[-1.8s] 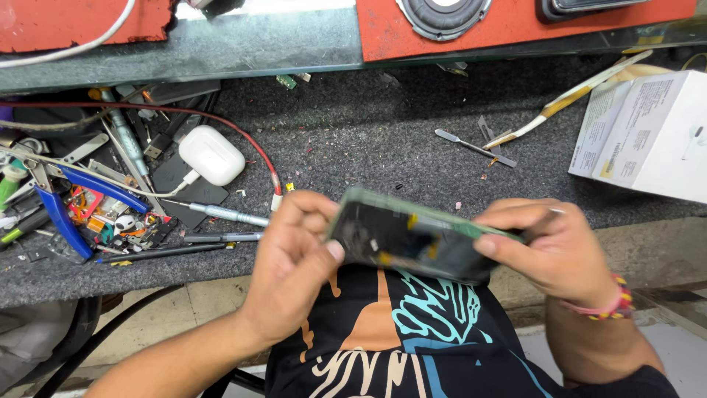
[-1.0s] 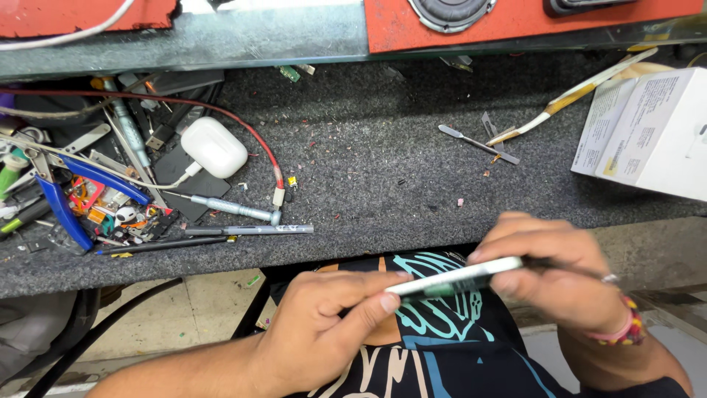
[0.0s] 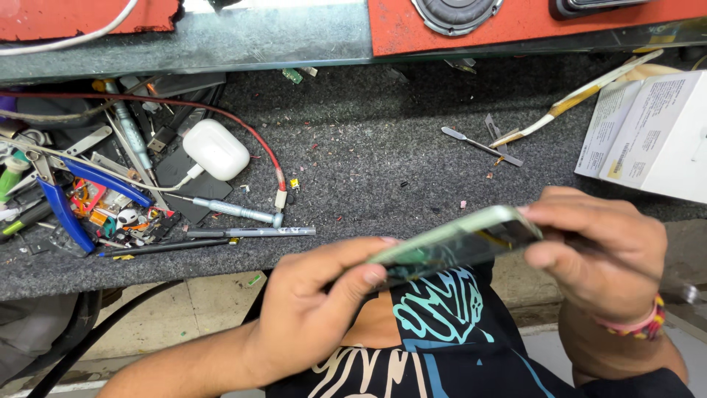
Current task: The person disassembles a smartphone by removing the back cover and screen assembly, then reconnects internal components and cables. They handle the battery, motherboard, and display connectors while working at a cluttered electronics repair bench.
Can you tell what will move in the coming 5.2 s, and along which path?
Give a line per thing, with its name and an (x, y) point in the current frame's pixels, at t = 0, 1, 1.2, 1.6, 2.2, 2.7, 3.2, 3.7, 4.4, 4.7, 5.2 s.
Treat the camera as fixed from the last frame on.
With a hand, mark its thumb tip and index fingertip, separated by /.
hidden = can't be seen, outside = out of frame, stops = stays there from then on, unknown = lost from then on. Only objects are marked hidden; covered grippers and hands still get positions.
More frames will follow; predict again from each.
green smartphone with exposed battery: (442, 247) (429, 248) (427, 247) (412, 238) (431, 240) (431, 240) (450, 204) (445, 222) (407, 232) (394, 243) (325, 179)
metal tweezers: (624, 263) (536, 245) (538, 235) (513, 244) (531, 205) (579, 311) (606, 241) (585, 234) (507, 311) (485, 334) (478, 239)
left hand: (375, 275)/(389, 248) (385, 228)/(407, 210) (379, 222)/(403, 208) (346, 203)/(370, 191) (372, 212)/(395, 202) (337, 194)/(392, 178) (387, 245)/(405, 198) (388, 252)/(411, 228) (403, 267)/(422, 187) (414, 274)/(409, 196) (295, 200)/(366, 154)
right hand: (523, 257)/(525, 209) (473, 256)/(468, 242) (471, 250)/(469, 239) (461, 256)/(451, 243) (478, 225)/(463, 217) (515, 280)/(498, 244) (551, 213)/(561, 164) (517, 206)/(524, 191) (473, 263)/(462, 251) (462, 287)/(448, 277) (489, 208)/(510, 183)

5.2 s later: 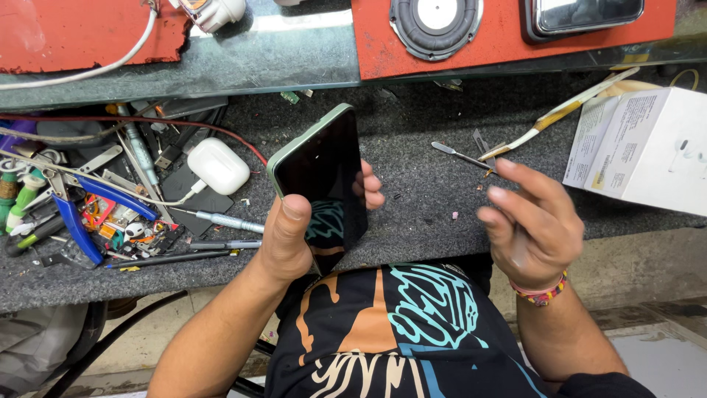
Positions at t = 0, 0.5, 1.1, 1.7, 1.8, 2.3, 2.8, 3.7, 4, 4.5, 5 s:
green smartphone with exposed battery: (320, 188) (369, 219) (389, 236) (388, 237) (389, 237) (389, 237) (388, 238) (316, 198) (323, 226) (384, 211) (390, 202)
metal tweezers: (466, 243) (461, 178) (448, 149) stops
left hand: (291, 207)/(359, 164) (400, 280)/(360, 179) (413, 277)/(397, 190) (415, 278)/(396, 190) (415, 278)/(396, 189) (416, 280)/(395, 188) (416, 279)/(395, 189) (310, 259)/(352, 166) (269, 302)/(374, 192) (362, 236)/(359, 213) (373, 220)/(371, 199)
right hand: (478, 214)/(498, 190) (450, 192)/(462, 162) (435, 249)/(419, 239) (423, 243)/(418, 239) (422, 242)/(418, 238) (423, 244)/(415, 239) (430, 243)/(419, 238) (441, 179)/(477, 139) (397, 259)/(391, 200) (441, 200)/(446, 190) (438, 210)/(407, 204)

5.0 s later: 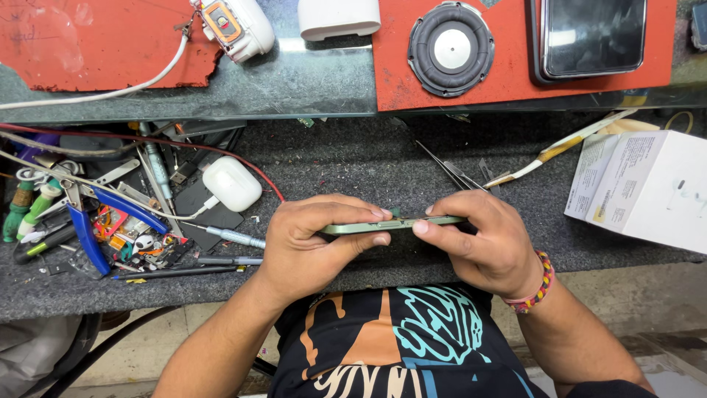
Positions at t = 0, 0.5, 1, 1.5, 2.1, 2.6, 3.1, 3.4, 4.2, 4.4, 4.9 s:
green smartphone with exposed battery: (398, 224) (399, 233) (398, 236) (400, 241) (398, 241) stops
left hand: (382, 241)/(381, 222) (387, 249)/(382, 229) (387, 257)/(383, 237) stops
right hand: (443, 232)/(415, 227) (441, 234)/(417, 231) (434, 242)/(417, 238) (426, 253)/(419, 243) (425, 248)/(417, 240) (425, 247)/(417, 240) (426, 243)/(415, 238) stops

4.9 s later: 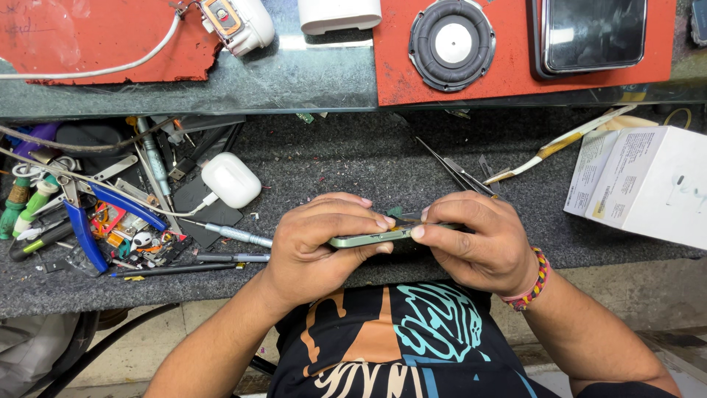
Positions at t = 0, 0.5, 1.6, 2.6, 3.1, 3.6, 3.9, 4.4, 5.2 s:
green smartphone with exposed battery: (398, 233) (399, 225) (381, 243) (373, 266) stops
left hand: (385, 249)/(382, 232) (392, 249)/(364, 158) (381, 241)/(385, 196) (382, 293)/(373, 252) stops
right hand: (426, 237)/(415, 231) (436, 236)/(458, 223) (434, 260)/(368, 236) (435, 298)/(377, 256) stops

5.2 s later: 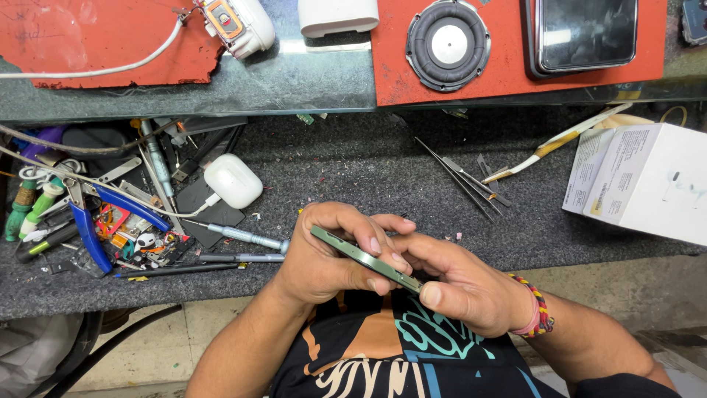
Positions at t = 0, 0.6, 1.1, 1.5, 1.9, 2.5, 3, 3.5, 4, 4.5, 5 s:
green smartphone with exposed battery: (371, 261) (371, 260) (371, 260) (371, 247) (406, 241) (407, 267) (409, 266) (406, 262) (414, 269) (415, 277) (425, 272)
left hand: (382, 288)/(371, 252) (380, 284)/(369, 249) (380, 282)/(371, 248) (381, 267)/(373, 226) (310, 188)/(386, 142) (414, 219)/(437, 200) (432, 225)/(406, 169) (426, 223)/(404, 166) (425, 220)/(425, 178) (432, 229)/(454, 202) (433, 223)/(453, 195)
right hand: (432, 291)/(374, 254) (431, 288)/(374, 253) (431, 287)/(375, 252) (429, 278)/(374, 252) (434, 287)/(410, 213) (415, 305)/(432, 277) (447, 347)/(466, 352) (449, 347)/(467, 348) (430, 324)/(459, 314) (471, 231)/(507, 215) (475, 227)/(521, 189)

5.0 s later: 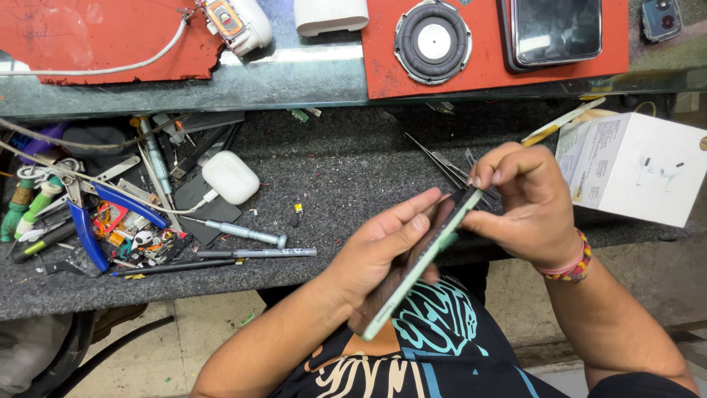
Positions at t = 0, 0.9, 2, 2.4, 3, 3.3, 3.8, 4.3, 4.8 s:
green smartphone with exposed battery: (414, 263) (409, 262) (349, 215) (354, 223) (347, 221) (377, 216) (428, 286) (425, 224) (425, 219)
left hand: (420, 216)/(439, 192) (405, 212)/(451, 208) (291, 198)/(333, 144) (295, 208)/(339, 137) (283, 210)/(328, 136) (268, 184)/(361, 153) (440, 310)/(448, 222) (443, 277)/(392, 156) (441, 272)/(396, 156)
right hand: (458, 217)/(498, 178) (448, 222)/(473, 192) (376, 302)/(388, 212) (388, 287)/(409, 235) (396, 286)/(405, 233) (430, 252)/(446, 212) (479, 244)/(480, 231) (467, 230)/(464, 193) (460, 217)/(458, 180)

